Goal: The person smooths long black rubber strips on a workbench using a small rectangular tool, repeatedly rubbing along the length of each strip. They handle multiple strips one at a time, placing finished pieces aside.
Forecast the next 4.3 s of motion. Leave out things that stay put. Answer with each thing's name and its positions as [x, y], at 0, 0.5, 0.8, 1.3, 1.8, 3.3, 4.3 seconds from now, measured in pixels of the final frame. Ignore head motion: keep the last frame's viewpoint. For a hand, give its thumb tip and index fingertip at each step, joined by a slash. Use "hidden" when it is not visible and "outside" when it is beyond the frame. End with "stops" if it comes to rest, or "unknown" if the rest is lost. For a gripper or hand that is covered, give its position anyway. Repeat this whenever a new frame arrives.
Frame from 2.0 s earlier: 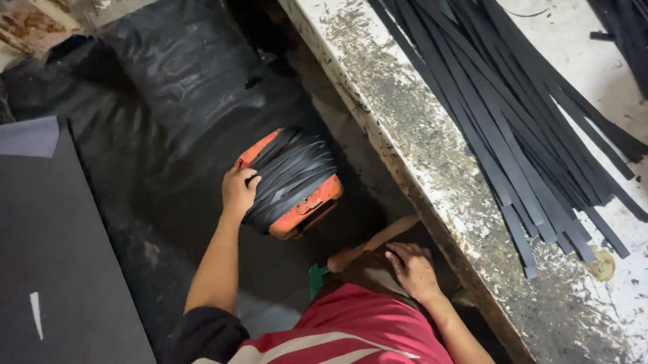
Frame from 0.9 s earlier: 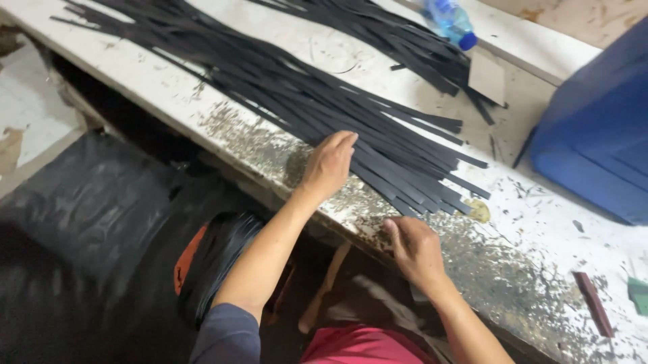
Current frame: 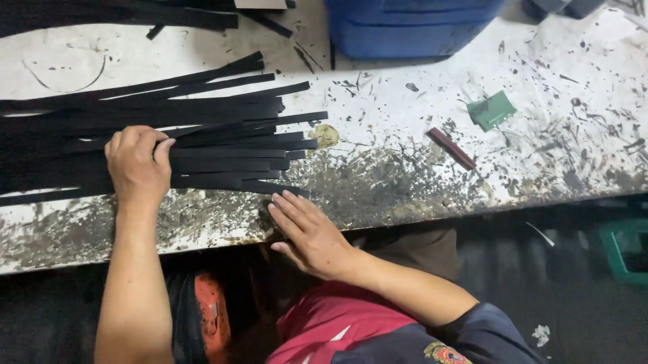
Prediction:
long black rubber strip: [152, 192] [231, 198] [243, 201] [248, 202] [247, 202] [240, 211] [243, 208]
small reddish-brown rectangular tool: [452, 149] [452, 149] [443, 142] [437, 145] [441, 145] [429, 153] [433, 152]
left hand: [169, 140]/[164, 139] [341, 196]/[342, 194] [358, 200]/[374, 193] [366, 199]/[378, 194] [361, 200]/[378, 191] [360, 204]/[373, 196] [361, 205]/[371, 193]
right hand: [273, 246]/[269, 208] [412, 172]/[418, 160] [441, 157]/[450, 143] [437, 156]/[446, 149] [443, 150]/[444, 136] [414, 161]/[430, 140] [420, 157]/[427, 140]

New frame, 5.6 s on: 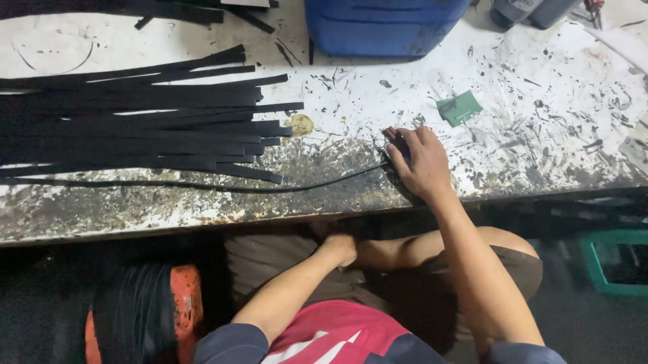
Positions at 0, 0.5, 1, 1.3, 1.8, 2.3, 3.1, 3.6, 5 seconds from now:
long black rubber strip: [208, 187] [208, 187] [208, 187] [208, 187] [208, 189] [221, 196] [239, 195] [242, 192] [247, 189]
small reddish-brown rectangular tool: [398, 143] [396, 140] [393, 139] [394, 136] [396, 137] [452, 114] [522, 141] [495, 205] [424, 169]
small green sandpaper piece: [459, 108] [459, 108] [459, 108] [459, 108] [459, 108] [466, 107] [482, 154] [459, 219] hidden
left hand: [352, 251]/[348, 253] [351, 243]/[344, 246] [331, 260]/[321, 251] [345, 217]/[341, 203] [329, 178]/[330, 172] [346, 186]/[347, 181] [364, 183]/[365, 181] [373, 178]/[376, 178] [376, 173]/[375, 177]
right hand: [388, 147]/[398, 132] [386, 145]/[397, 130] [386, 143]/[394, 125] [388, 142]/[396, 125] [391, 139]/[398, 125] [444, 118]/[450, 115] [514, 138]/[517, 136] [483, 205]/[486, 198] [426, 175]/[424, 170]

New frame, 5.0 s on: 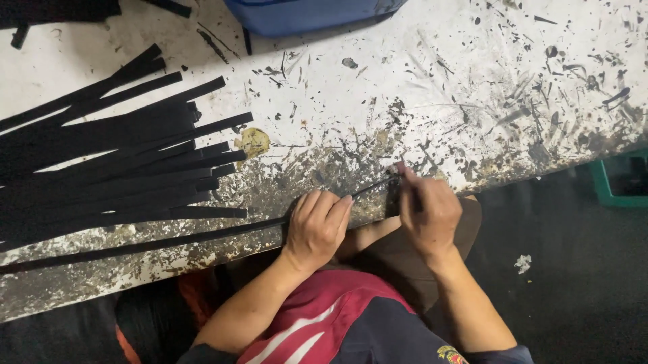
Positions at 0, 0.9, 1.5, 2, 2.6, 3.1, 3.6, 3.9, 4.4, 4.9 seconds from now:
long black rubber strip: [208, 236] [219, 235] [224, 234] [212, 235] [220, 235] [224, 237] [214, 236] [232, 233] stops
small reddish-brown rectangular tool: [405, 176] [386, 187] [390, 186] [410, 172] [363, 190] [452, 155] [412, 157] [362, 198] [371, 185] [425, 159]
left hand: [348, 200]/[347, 203] [352, 203]/[352, 201] [350, 202]/[352, 202] [347, 200]/[349, 201] [348, 203]/[348, 203] [350, 205]/[349, 204] [320, 213]/[320, 211] [346, 204]/[345, 206] stops
right hand: [408, 183]/[405, 179] [386, 195]/[387, 190] [390, 193]/[390, 187] [408, 177]/[409, 174] [371, 199]/[369, 192] [453, 158]/[454, 154] [414, 161]/[415, 152] [362, 205]/[360, 193] [379, 191]/[373, 182] [426, 162]/[423, 157]

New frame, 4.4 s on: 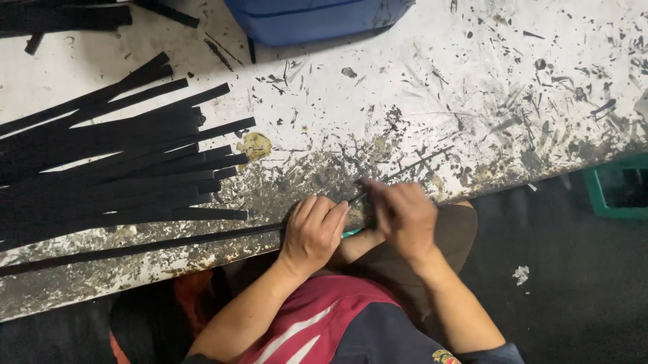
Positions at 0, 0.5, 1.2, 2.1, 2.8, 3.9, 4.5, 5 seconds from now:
long black rubber strip: [233, 234] [234, 234] [234, 236] [260, 229] stops
small reddish-brown rectangular tool: [369, 189] [420, 164] [431, 163] [364, 192] [416, 170] [386, 180] [344, 200] [410, 169]
right hand: [376, 194]/[370, 186] [421, 167]/[418, 163] [437, 164]/[436, 162] [369, 197]/[362, 188] [419, 174]/[416, 168] [396, 186]/[387, 176] [353, 205]/[346, 199] [415, 173]/[412, 169]

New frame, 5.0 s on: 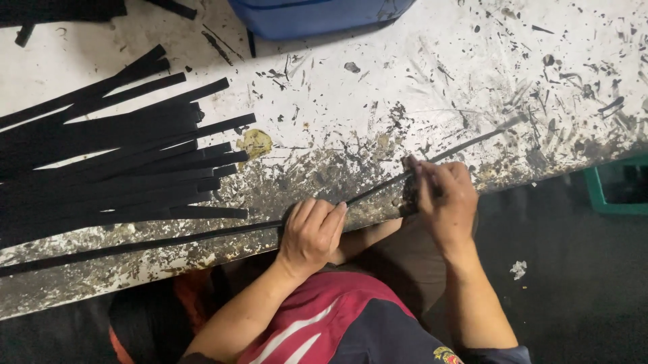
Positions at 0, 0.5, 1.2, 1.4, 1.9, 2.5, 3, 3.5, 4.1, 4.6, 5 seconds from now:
long black rubber strip: [265, 225] [270, 224] [268, 227] [266, 228] [265, 228] [267, 227] [274, 226] stops
small reddish-brown rectangular tool: [417, 168] [375, 189] [405, 178] [384, 199] [359, 231] [403, 206] [357, 202] [363, 192] [349, 198] [406, 168] [409, 168]
left hand: [341, 206]/[345, 207] [344, 207]/[347, 205] [346, 208]/[346, 207] [355, 216]/[349, 196] [352, 228]/[342, 222] [314, 226]/[307, 213] [341, 207]/[342, 211] [342, 206]/[346, 206] [339, 204]/[342, 207] [344, 207]/[345, 207] [337, 210]/[338, 210]
right hand: [422, 172]/[419, 167] [382, 196]/[375, 192] [406, 187]/[411, 176] [385, 205]/[388, 196] [358, 243]/[366, 234] [401, 215]/[408, 207] [366, 219]/[358, 203] [379, 207]/[363, 190] [365, 214]/[349, 203] [416, 183]/[403, 165] [418, 184]/[406, 169]

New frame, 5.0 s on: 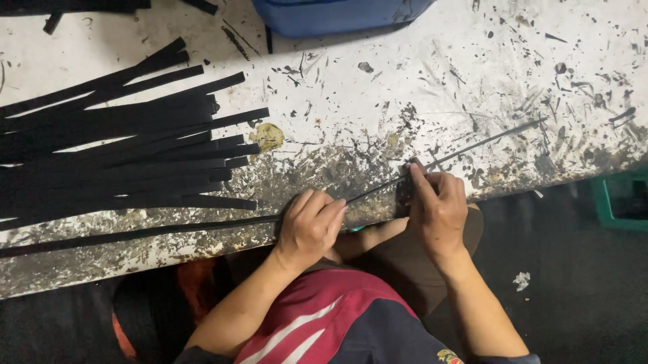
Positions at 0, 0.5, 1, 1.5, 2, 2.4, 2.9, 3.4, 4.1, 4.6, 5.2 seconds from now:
long black rubber strip: [279, 217] [292, 216] [294, 214] [294, 214] [289, 217] [302, 217] [302, 217] [303, 216] [303, 217] [314, 210] [320, 211]
small reddish-brown rectangular tool: [415, 167] [369, 186] [411, 158] [352, 191] [402, 164] [346, 193] [405, 158] [348, 191] [400, 163] [382, 171] [418, 153]
left hand: [343, 205]/[344, 205] [347, 203]/[347, 203] [349, 202]/[347, 202] [348, 203]/[346, 204] [339, 207]/[340, 207] [342, 202]/[343, 206] [346, 203]/[343, 203] [345, 203]/[343, 204] [316, 216]/[315, 213] [345, 205]/[343, 205] [346, 205]/[345, 205]
right hand: [424, 184]/[412, 168] [384, 202]/[372, 183] [418, 177]/[408, 158] [369, 210]/[353, 195] [411, 182]/[400, 166] [363, 215]/[347, 200] [417, 177]/[405, 158] [365, 213]/[348, 198] [414, 181]/[402, 165] [394, 191]/[381, 173] [429, 174]/[418, 154]

